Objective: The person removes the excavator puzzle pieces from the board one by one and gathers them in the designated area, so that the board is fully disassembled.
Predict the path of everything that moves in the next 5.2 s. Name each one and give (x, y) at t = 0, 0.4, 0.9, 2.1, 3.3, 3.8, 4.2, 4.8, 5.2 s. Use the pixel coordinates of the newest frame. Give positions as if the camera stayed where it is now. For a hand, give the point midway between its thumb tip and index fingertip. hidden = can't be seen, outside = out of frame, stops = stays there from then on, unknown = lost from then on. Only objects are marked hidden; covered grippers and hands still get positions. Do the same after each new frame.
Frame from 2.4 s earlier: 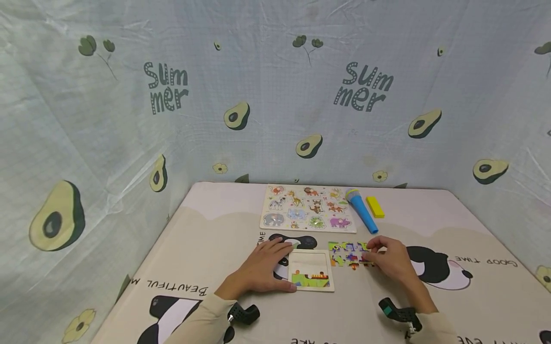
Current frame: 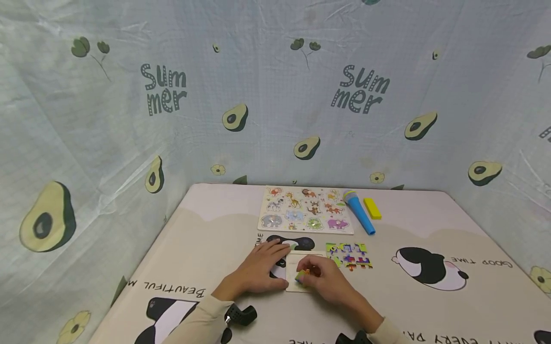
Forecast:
green jigsaw piece with orange patch: (301, 276) (319, 267) (333, 269) hidden hidden hidden hidden (335, 274) (335, 274)
green jigsaw piece with dark tracks: (308, 282) (308, 282) (308, 282) (308, 282) (308, 282) (306, 282) (312, 278) (343, 266) (351, 272)
right hand: (295, 273) (310, 263) (326, 264) (325, 268) (304, 282) (304, 286) (310, 275) (335, 265) (347, 266)

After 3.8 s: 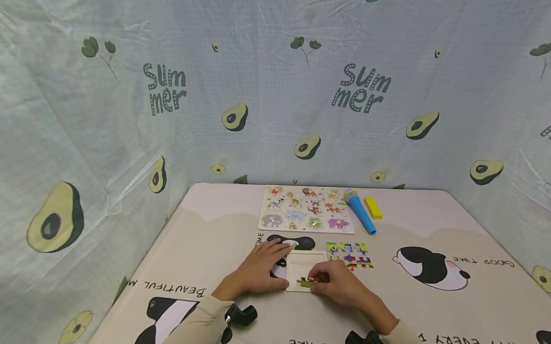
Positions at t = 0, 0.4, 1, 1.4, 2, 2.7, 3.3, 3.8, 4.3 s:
green jigsaw piece with dark tracks: (307, 282) (312, 278) (344, 266) (351, 271) (350, 277) stops
green jigsaw piece with red-orange stripe: (320, 280) (320, 280) (320, 280) (320, 280) (320, 280) (320, 280) (320, 280) (322, 277) (331, 272)
right hand: (305, 285) (311, 274) (336, 265) (347, 265) (354, 271) (325, 271) (315, 279) (314, 280) (323, 266)

